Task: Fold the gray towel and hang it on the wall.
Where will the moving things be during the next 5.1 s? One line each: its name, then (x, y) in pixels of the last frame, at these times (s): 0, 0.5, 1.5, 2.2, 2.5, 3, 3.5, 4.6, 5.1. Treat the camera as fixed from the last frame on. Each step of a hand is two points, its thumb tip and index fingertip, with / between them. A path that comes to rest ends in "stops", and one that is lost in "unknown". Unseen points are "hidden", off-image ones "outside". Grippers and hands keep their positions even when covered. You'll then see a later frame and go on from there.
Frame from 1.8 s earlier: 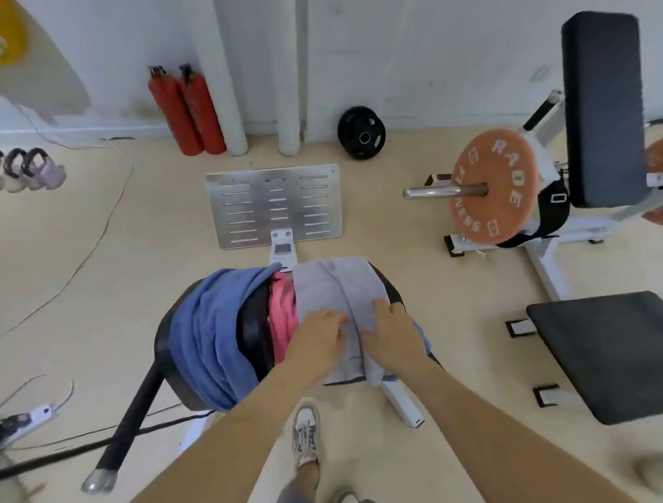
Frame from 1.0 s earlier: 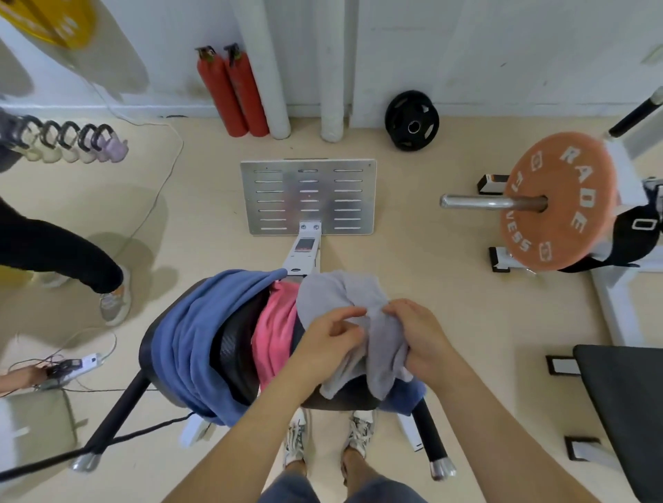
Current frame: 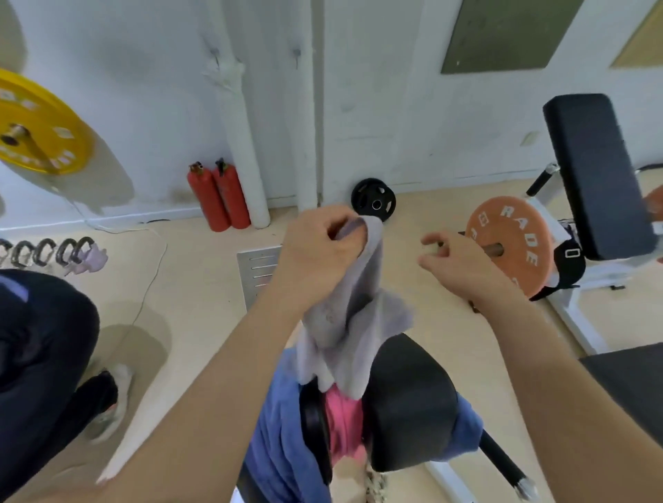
gray towel: (350, 311) (379, 267) (357, 260) (339, 371) (346, 378) (346, 382) (346, 382) (358, 308) (353, 307)
left hand: (358, 226)/(350, 248) (397, 190)/(398, 198) (310, 224)/(301, 230) (276, 415)/(288, 413) (286, 406)/(291, 411) (264, 396)/(264, 389) (259, 385)/(256, 402) (350, 263)/(342, 234) (370, 236)/(361, 257)
right hand: (418, 256)/(415, 245) (405, 208)/(384, 209) (412, 161)/(401, 164) (422, 386)/(414, 386) (421, 397)/(424, 411) (415, 402)/(438, 413) (435, 404)/(432, 395) (361, 268)/(353, 276) (374, 231)/(371, 245)

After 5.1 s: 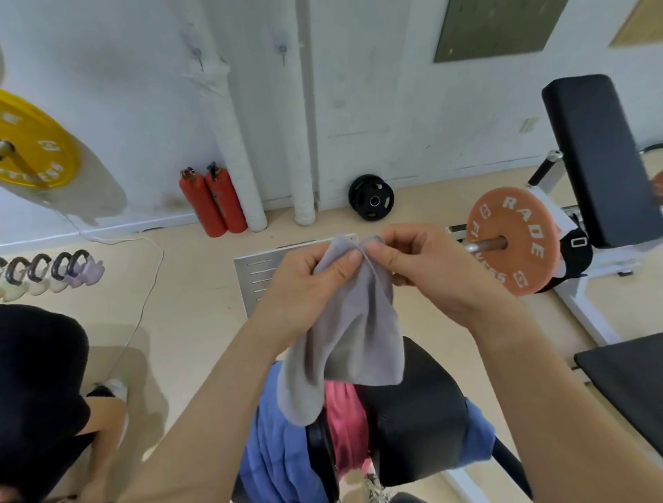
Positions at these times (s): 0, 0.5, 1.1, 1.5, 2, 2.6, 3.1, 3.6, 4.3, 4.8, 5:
gray towel: (347, 330) (351, 317) (338, 337) (330, 317) (333, 321) (324, 342) (331, 407) (331, 406) (349, 376) (358, 362) (333, 319)
left hand: (362, 250)/(354, 272) (352, 259)/(361, 263) (348, 249)/(355, 230) (303, 219)/(310, 216) (224, 268)/(229, 268) (247, 375)/(245, 388) (259, 456)/(250, 458) (250, 458)/(259, 443) (285, 386)/(294, 378) (282, 339)/(280, 335) (259, 298)/(254, 285)
right hand: (367, 244)/(364, 260) (358, 250)/(344, 252) (354, 263)/(343, 251) (366, 295)/(356, 302) (434, 284)/(426, 296) (422, 355)/(408, 349) (421, 435)/(413, 429) (427, 443)/(420, 440) (314, 397)/(303, 396) (381, 336)/(368, 343) (391, 284)/(377, 287)

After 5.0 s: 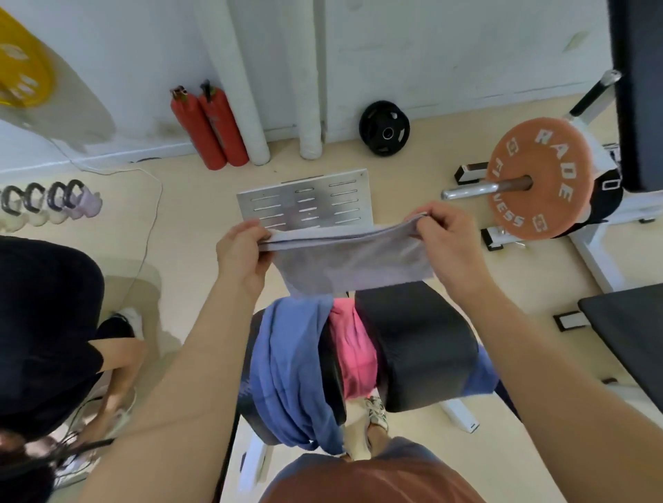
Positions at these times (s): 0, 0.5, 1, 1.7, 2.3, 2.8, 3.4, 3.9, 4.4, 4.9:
gray towel: (350, 259) (348, 335) (349, 336) (347, 336) (348, 334) (352, 304) (374, 379) (372, 352) stops
left hand: (268, 235)/(262, 221) (285, 379)/(292, 366) (285, 370)/(283, 378) (287, 390)/(285, 386) (270, 405)/(277, 394) (278, 322)/(280, 328) (292, 405)/(295, 416) (307, 307)/(312, 311) (308, 312)/(308, 319) (315, 321)/(310, 312)
right hand: (420, 223)/(403, 225) (436, 347)/(421, 354) (430, 391)/(438, 375) (440, 376)/(432, 367) (437, 395)/(436, 389) (420, 308)/(421, 310) (467, 402)/(464, 416) (451, 327)/(445, 331) (436, 315)/(438, 318) (445, 321)/(435, 316)

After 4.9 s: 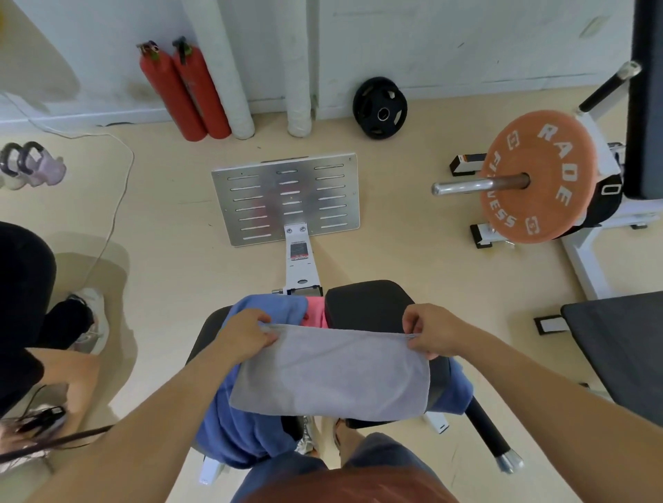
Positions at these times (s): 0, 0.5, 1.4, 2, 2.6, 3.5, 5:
gray towel: (334, 372) (338, 373) (328, 354) (310, 351) (376, 332) outside hidden
left hand: (274, 332)/(270, 320) (271, 335)/(278, 334) (234, 380)/(241, 378) (156, 298)/(163, 282) (206, 337)/(213, 238) unknown
right hand: (417, 343)/(407, 336) (411, 352)/(416, 350) (418, 376)/(413, 375) (436, 289)/(440, 292) (606, 244)/(591, 245) outside unknown

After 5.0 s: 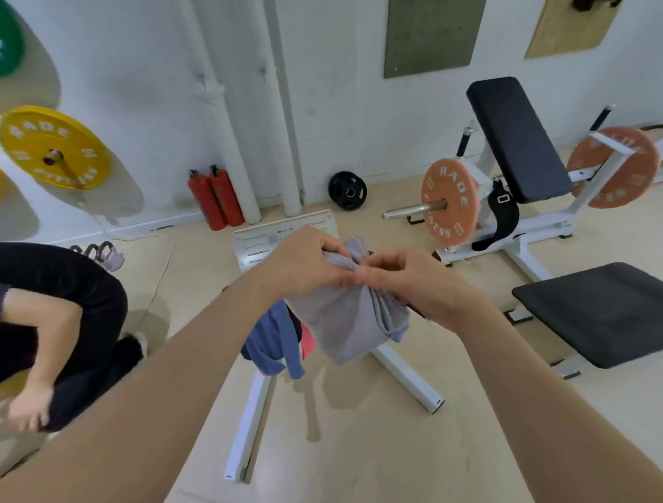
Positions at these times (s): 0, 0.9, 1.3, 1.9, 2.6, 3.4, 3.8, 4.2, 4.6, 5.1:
gray towel: (350, 311) outside (2, 190) outside outside outside outside outside outside outside
left hand: (369, 277)/(361, 269) outside (7, 188)/outside (27, 105)/(40, 109) (27, 44)/(40, 50) outside outside outside outside outside
right hand: (351, 270)/(353, 283) outside/(10, 236) (64, 165)/(55, 129) (35, 101)/(35, 68) (32, 50)/(25, 42) (138, 4)/(142, 7) outside outside outside outside

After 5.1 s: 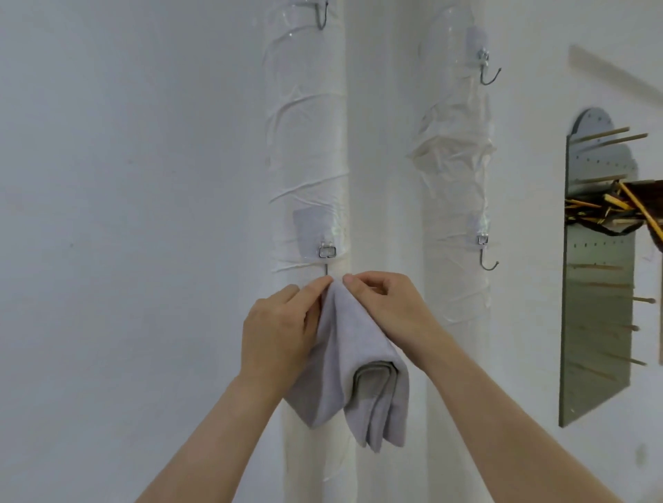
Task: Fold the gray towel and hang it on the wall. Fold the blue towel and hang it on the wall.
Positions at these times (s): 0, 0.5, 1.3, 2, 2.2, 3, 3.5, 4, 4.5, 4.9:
gray towel: (350, 363) (342, 360) (453, 480) hidden hidden hidden hidden hidden hidden hidden
left hand: (317, 296)/(324, 279) (304, 328)/(322, 300) outside unknown
right hand: (344, 274)/(337, 289) (331, 307)/(333, 294) outside unknown

